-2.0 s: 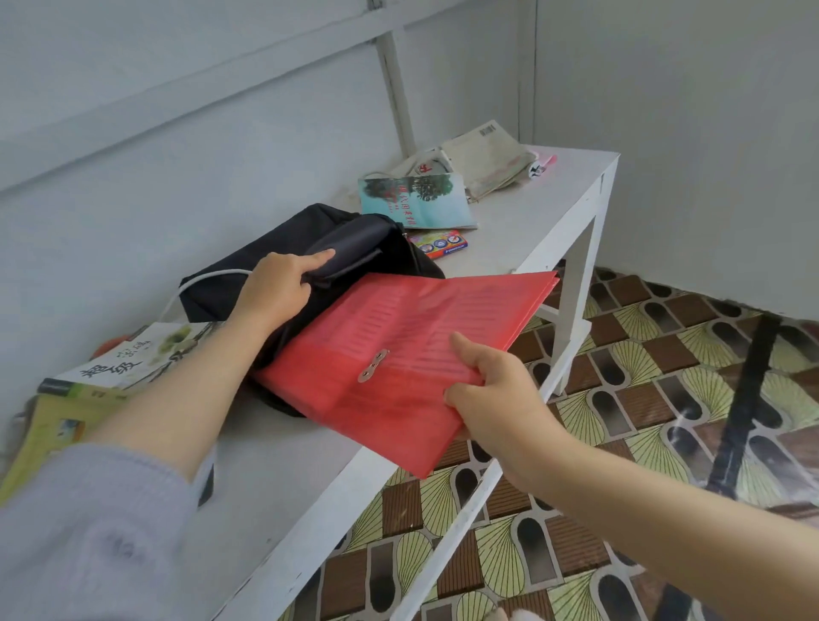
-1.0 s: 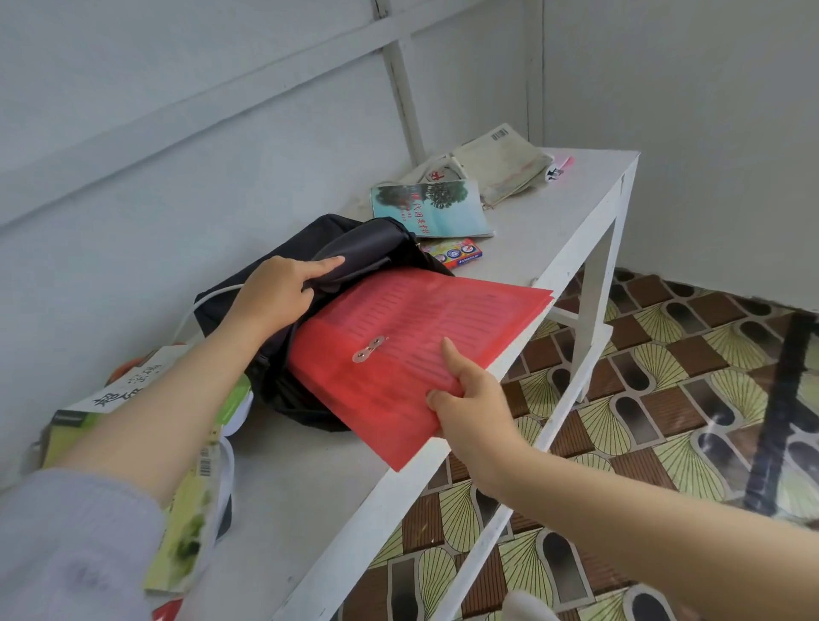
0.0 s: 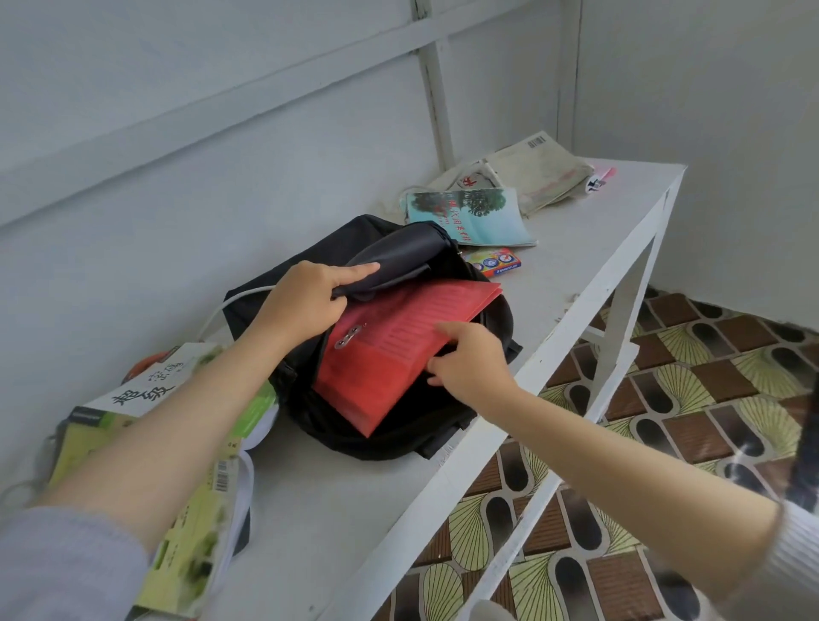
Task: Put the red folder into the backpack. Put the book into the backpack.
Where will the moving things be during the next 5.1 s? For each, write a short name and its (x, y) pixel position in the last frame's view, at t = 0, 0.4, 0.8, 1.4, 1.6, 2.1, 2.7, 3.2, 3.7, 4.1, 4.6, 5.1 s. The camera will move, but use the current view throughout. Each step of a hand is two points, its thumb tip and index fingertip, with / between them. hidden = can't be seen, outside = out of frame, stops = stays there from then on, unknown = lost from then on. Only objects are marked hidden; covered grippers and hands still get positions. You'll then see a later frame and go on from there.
red folder: (390, 339) (380, 344) (379, 346) (387, 372) stops
black backpack: (365, 320) (370, 327) (369, 329) (387, 325) (389, 314) (389, 314) (389, 314) (389, 314) (389, 314) (380, 338) (380, 341) (360, 321)
teal book with tree cover: (467, 216) (467, 216) (467, 216) (467, 216) (467, 216) (471, 209) (465, 127) (479, 144) (494, 202) (486, 236) (493, 258) (460, 318)
left hand: (333, 293)/(375, 256) (336, 300)/(376, 261) (334, 303)/(377, 264) (397, 299)/(410, 272) (406, 219)/(405, 201) (437, 218)/(398, 165) (444, 150)/(411, 114) (432, 185)/(407, 140) (396, 280)/(386, 243) (366, 274)/(346, 246) (381, 334)/(377, 274) (358, 281)/(376, 234)
right hand: (438, 363)/(431, 344) (406, 363)/(412, 342) (401, 363)/(416, 342) (482, 261)/(495, 278) (511, 215)/(509, 206) (497, 174)/(480, 154) (497, 93)/(483, 89) (521, 140)/(496, 115) (535, 208)/(526, 188) (527, 247)/(523, 226) (540, 279)/(545, 245) (502, 331)/(505, 290)

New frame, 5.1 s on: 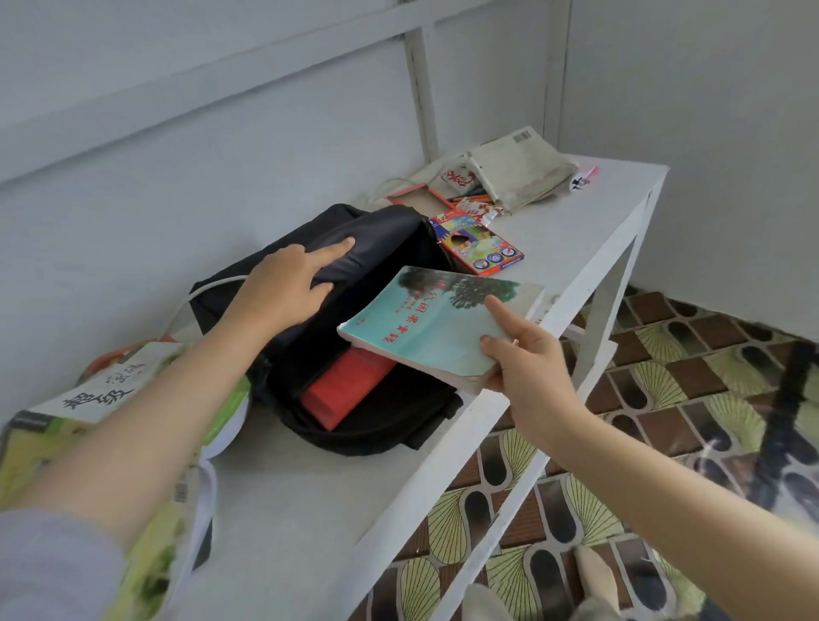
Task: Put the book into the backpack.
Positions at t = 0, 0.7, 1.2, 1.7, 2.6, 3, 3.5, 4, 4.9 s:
black backpack: (335, 320) (348, 330) (355, 327) (357, 331) (347, 331) stops
teal book with tree cover: (438, 320) (374, 292) (368, 287) (361, 283) hidden hidden hidden hidden hidden
beige paperback books with barcode: (521, 168) (521, 168) (521, 168) (521, 168) (521, 168) (521, 168) (510, 169) (506, 183) (492, 193)
left hand: (333, 279)/(352, 230) (313, 264)/(342, 217) (308, 259)/(336, 206) (314, 263)/(327, 204) (544, 261)/(527, 230) (564, 274)/(534, 248) (560, 275)/(535, 252) (543, 261)/(519, 236) (506, 217)/(495, 195)
right hand: (481, 334)/(484, 292) (374, 323)/(387, 285) (363, 318)/(361, 297) (367, 314)/(358, 290) (565, 222)/(547, 226) (586, 160)/(578, 157) (561, 150)/(557, 154) (565, 146)/(558, 146) (541, 176)/(543, 151)

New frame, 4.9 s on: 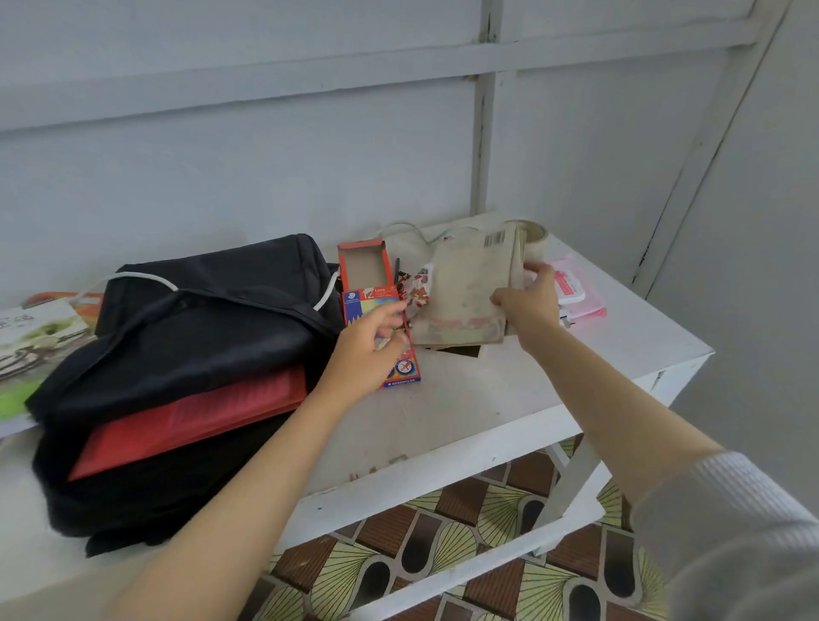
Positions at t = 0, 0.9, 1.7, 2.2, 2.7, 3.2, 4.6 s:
beige paperback books with barcode: (468, 286) (490, 272) (477, 283) (493, 295) (438, 267) (332, 289) (273, 432)
left hand: (402, 334)/(407, 302) (453, 322)/(463, 243) (440, 337)/(470, 299) (453, 332)/(482, 316) (413, 326)/(427, 293) (312, 326)/(324, 284) (161, 372)/(189, 315)
right hand: (499, 298)/(524, 267) (543, 309)/(530, 248) (518, 310)/(500, 292) (525, 341)/(495, 324) (478, 323)/(484, 280) (379, 315)/(373, 253) (293, 458)/(279, 412)

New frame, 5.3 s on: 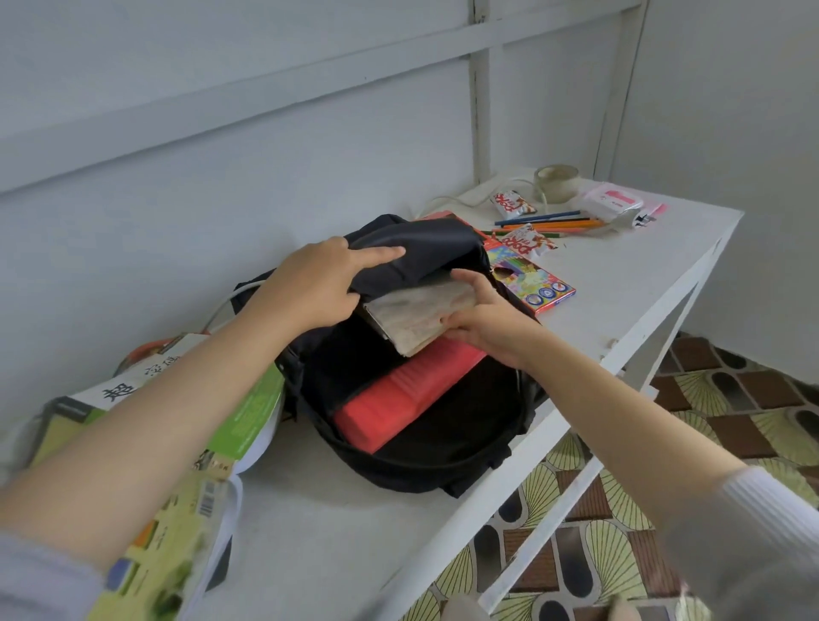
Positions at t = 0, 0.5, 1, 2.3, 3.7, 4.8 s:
black backpack: (397, 352) (403, 349) (410, 348) (417, 327) stops
beige paperback books with barcode: (422, 312) (425, 308) (410, 298) hidden hidden hidden
yellow-green book: (173, 467) (173, 467) (173, 467) (151, 463) (205, 362) (470, 266)
left hand: (354, 280)/(407, 238) (353, 283)/(401, 239) (356, 291)/(400, 239) (119, 580)/(46, 568) (136, 379)/(137, 318) (391, 396)/(404, 341)
right hand: (441, 324)/(440, 275) (420, 355)/(423, 316) (400, 331)/(399, 300) (138, 474)/(130, 384) (263, 266)/(234, 261) (529, 284)/(530, 238)

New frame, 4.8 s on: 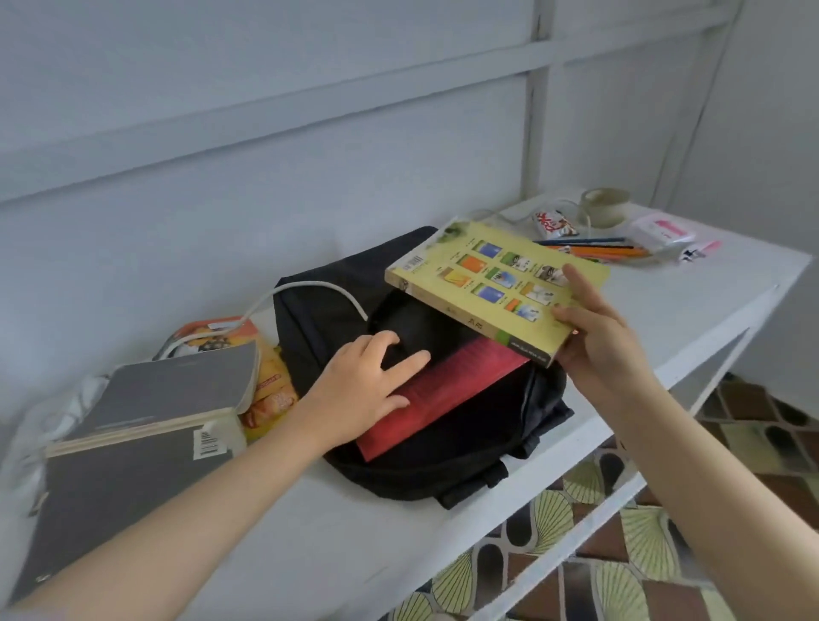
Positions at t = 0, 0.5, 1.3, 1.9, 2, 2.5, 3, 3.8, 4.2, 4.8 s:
black backpack: (416, 359) (420, 365) (427, 364) (426, 352) (427, 352) (432, 348) (438, 340) (448, 328) (412, 331) (412, 331)
yellow-green book: (496, 284) (522, 311) (475, 345) (427, 310) (421, 314) (437, 301) (448, 297) hidden hidden hidden
gray notebook: (141, 442) (141, 442) (141, 442) (141, 442) (141, 442) (141, 442) (141, 442) (141, 442) (155, 448) (124, 409)
left hand: (402, 402)/(420, 351) (384, 339)/(416, 324) (356, 281)/(409, 234) (347, 270)/(401, 225) (347, 272)/(398, 227) (339, 270)/(394, 226) (346, 276)/(395, 219) (341, 336)/(363, 313) (159, 526)/(126, 480) (154, 492)/(11, 486)
right hand: (549, 311)/(557, 265) (577, 345)/(584, 303) (529, 357)/(525, 315) (421, 336)/(453, 298) (420, 345)/(444, 308) (421, 340)/(410, 306) (419, 347)/(414, 314) (376, 408)/(414, 406) (180, 413)/(168, 387) (184, 355)/(125, 316)

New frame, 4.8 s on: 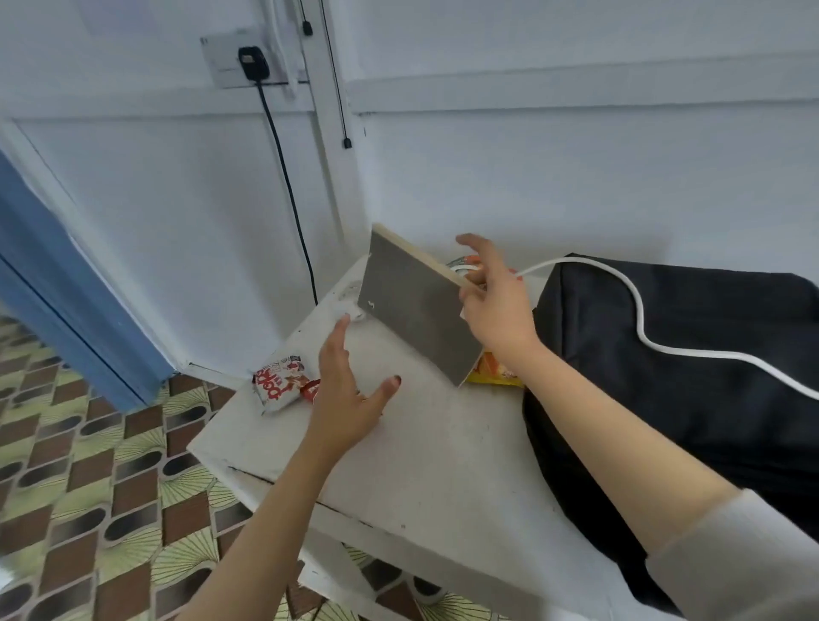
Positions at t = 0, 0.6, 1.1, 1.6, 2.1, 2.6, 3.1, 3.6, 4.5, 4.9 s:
black backpack: (685, 403) (685, 403) (685, 403) (685, 403) (693, 431) (694, 433) (674, 413) (689, 423) (697, 432) (706, 437)
gray notebook: (420, 305) (451, 303) (534, 350) outside outside outside outside (818, 509) (754, 398) (753, 385)
left hand: (402, 372)/(348, 310) (406, 314)/(417, 260) (478, 315)/(529, 288) (720, 547)/(777, 482) (690, 449)/(728, 448) (699, 326)/(752, 286) (685, 388)/(742, 348) (708, 323)/(814, 305) (702, 311)/(811, 291) (697, 318)/(807, 296)
right hand: (472, 288)/(457, 237) (524, 294)/(528, 230) (613, 329)/(565, 286) outside outside outside outside outside (703, 423)/(746, 388) (710, 407)/(732, 364)

